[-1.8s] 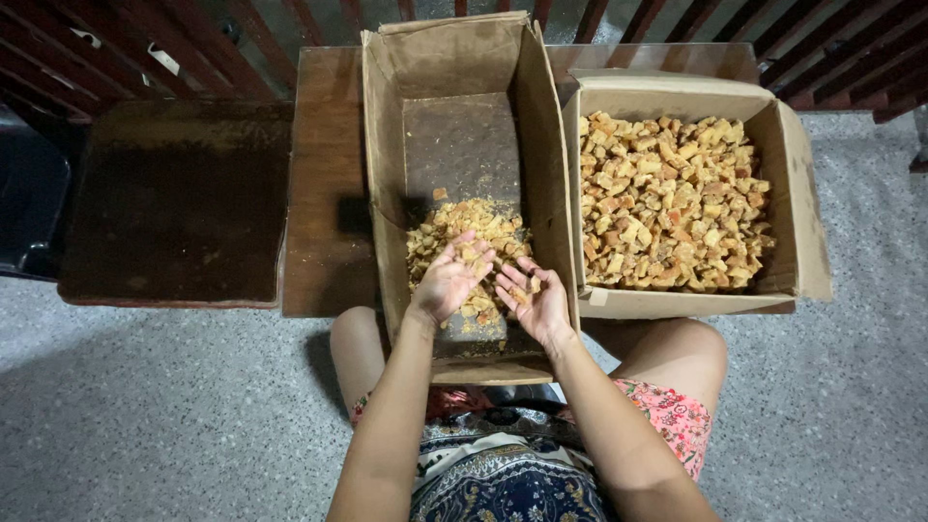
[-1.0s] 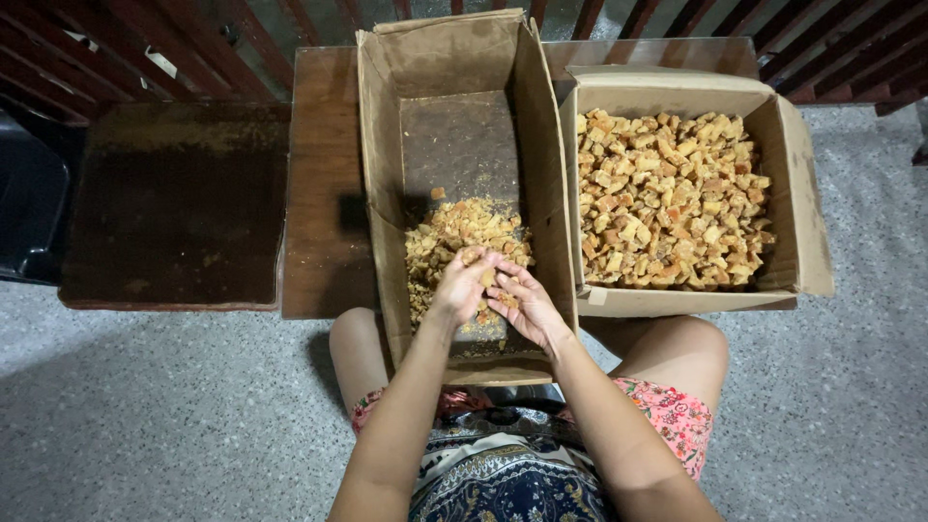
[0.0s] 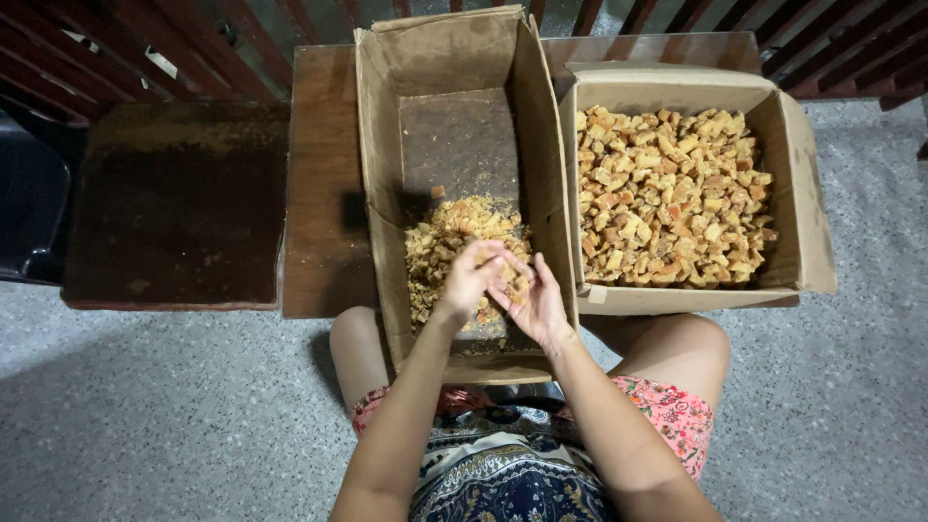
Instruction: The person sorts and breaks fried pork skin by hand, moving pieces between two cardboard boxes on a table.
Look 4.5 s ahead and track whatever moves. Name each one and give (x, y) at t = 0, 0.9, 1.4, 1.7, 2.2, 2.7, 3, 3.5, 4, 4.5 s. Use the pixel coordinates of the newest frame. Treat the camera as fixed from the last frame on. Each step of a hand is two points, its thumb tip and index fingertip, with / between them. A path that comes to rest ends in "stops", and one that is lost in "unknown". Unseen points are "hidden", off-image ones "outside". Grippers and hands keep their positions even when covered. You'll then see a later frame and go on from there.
left hand: (497, 260)/(503, 248) (459, 256)/(472, 239) (459, 231)/(471, 237) (476, 240)/(492, 248) (507, 274)/(519, 249) (436, 248)/(434, 237) (459, 277)/(445, 272) (450, 272)/(448, 259) (462, 279)/(461, 269) (511, 262)/(517, 249)
right hand: (540, 253)/(504, 256) (540, 270)/(526, 274) (544, 268)/(521, 264) (542, 262)/(513, 257) (538, 261)/(510, 258) (547, 262)/(528, 261) (552, 262)/(527, 264) (550, 263)/(528, 264) (545, 267)/(521, 263) (541, 253)/(506, 247)

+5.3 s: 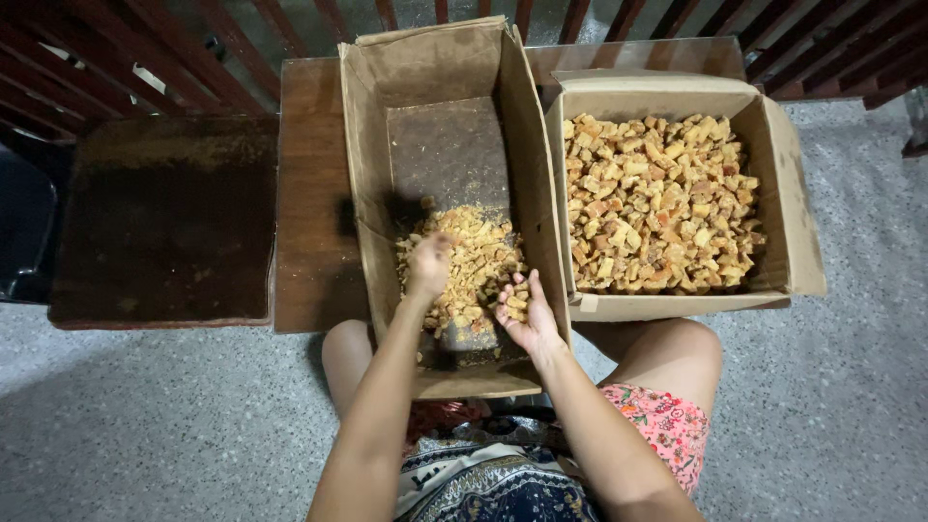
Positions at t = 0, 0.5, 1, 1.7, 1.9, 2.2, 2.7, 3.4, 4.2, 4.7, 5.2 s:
handful of fried pork skin pieces: (516, 300) (516, 302) (515, 291) (513, 292) (506, 295) (506, 293) (507, 303) (505, 292) (585, 244) (712, 258) hidden
left hand: (446, 251)/(453, 240) (469, 283)/(472, 266) (462, 264)/(473, 250) (474, 272)/(474, 258) (485, 282)/(491, 269) (491, 279)/(498, 270) (514, 285)/(517, 269) (480, 273)/(480, 249) (444, 280)/(441, 272) (441, 280)/(439, 272) (419, 247)/(418, 237)
right hand: (535, 272)/(519, 280) (536, 277)/(518, 281) (540, 268)/(513, 260) (538, 266)/(509, 261) (527, 264)/(502, 262) (528, 266)/(494, 264) (524, 265)/(492, 264) (530, 266)/(495, 254) (604, 216)/(591, 215) (798, 224)/(764, 219) (498, 291)/(491, 278)

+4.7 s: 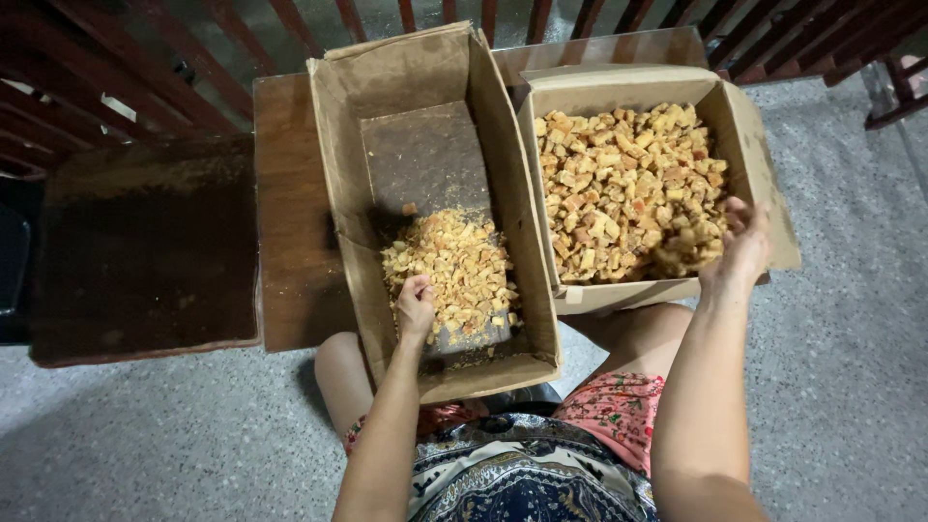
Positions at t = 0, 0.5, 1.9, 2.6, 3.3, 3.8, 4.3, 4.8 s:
handful of fried pork skin pieces: hidden hidden (497, 308) (505, 311) (502, 304) (492, 299) (480, 344) (491, 314)
left hand: (429, 285)/(426, 278) (405, 254)/(403, 244) (402, 256)/(404, 245) (441, 286)/(439, 277) (470, 285)/(474, 277) (489, 308)/(488, 297) (471, 256)/(488, 245) (460, 257)/(464, 253)
right hand: (769, 205)/(737, 203) (485, 292)/(477, 279) (499, 286)/(491, 290) (502, 288)/(500, 287) (525, 270)/(492, 276) (507, 275)/(486, 290) (463, 338)/(459, 336) (486, 308)/(482, 301)

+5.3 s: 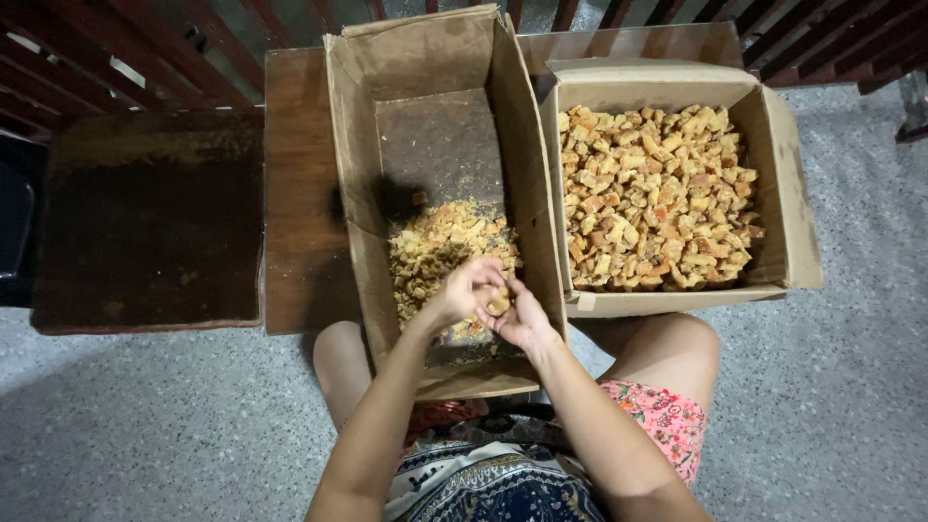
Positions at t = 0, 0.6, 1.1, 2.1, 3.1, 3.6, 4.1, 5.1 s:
left hand: (494, 288)/(499, 264) (489, 239)/(496, 230) (479, 236)/(494, 228) (386, 199)/(385, 187) (425, 211)/(426, 212) (420, 237)/(418, 235) (413, 234)/(408, 223) (464, 269)/(462, 256)

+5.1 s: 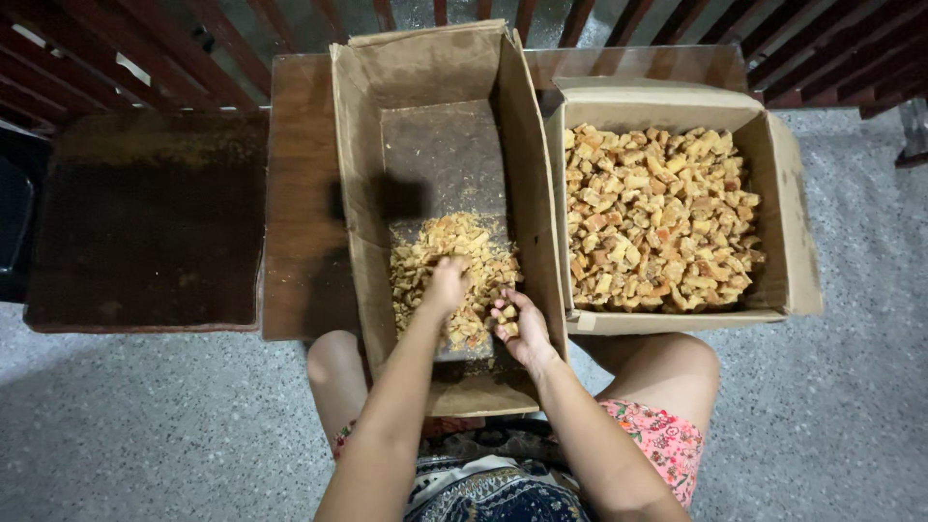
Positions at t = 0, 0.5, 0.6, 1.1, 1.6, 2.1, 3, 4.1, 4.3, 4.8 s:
handful of fried pork skin pieces: (506, 319) (507, 305) (506, 305) (510, 304) (502, 310) (593, 249) hidden hidden hidden hidden
left hand: (468, 279)/(466, 266) (464, 272)/(481, 263) (461, 263)/(478, 259) (506, 275)/(520, 286) (412, 276)/(417, 285) (409, 273)/(413, 276) (495, 294)/(512, 299) (469, 283)/(479, 259) (462, 284)/(476, 256) (462, 283)/(473, 266)
right hand: (511, 292)/(504, 292) (529, 279)/(503, 276) (532, 275)/(501, 268) (529, 270)/(492, 271) (510, 285)/(497, 274) (637, 222)/(601, 221) (499, 333)/(487, 329) (512, 286)/(496, 283) (513, 285)/(495, 293) (505, 309)/(503, 304)

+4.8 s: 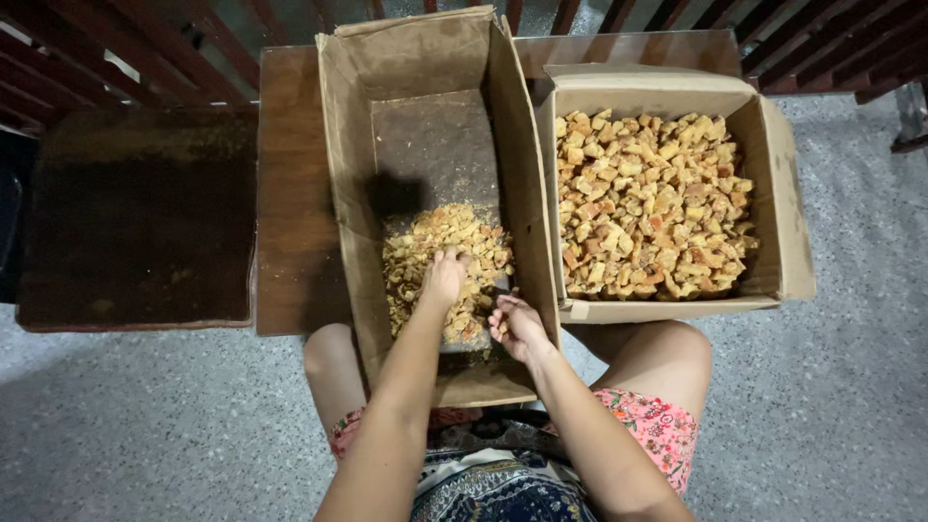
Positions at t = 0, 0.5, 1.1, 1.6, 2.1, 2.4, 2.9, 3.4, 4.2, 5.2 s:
handful of fried pork skin pieces: (503, 323) (498, 315) (497, 326) (497, 325) (500, 292) (495, 302) (498, 302) (501, 319) (501, 321) (499, 301)
left hand: (459, 276)/(469, 259) (473, 281)/(476, 260) (478, 271)/(487, 265) (486, 272)/(482, 266) (483, 278)/(490, 273) (467, 280)/(476, 270) (474, 269)/(472, 251) (457, 244)/(456, 235) (495, 268)/(495, 270) (485, 280)/(491, 275)
right hand: (502, 302)/(500, 297) (511, 279)/(489, 280) (499, 303)/(494, 297) (496, 301)/(493, 296) (536, 267)/(495, 266) (534, 262)/(491, 257) (517, 264)/(486, 253) (509, 290)/(501, 298) (518, 289)/(507, 296) (525, 262)/(485, 260)

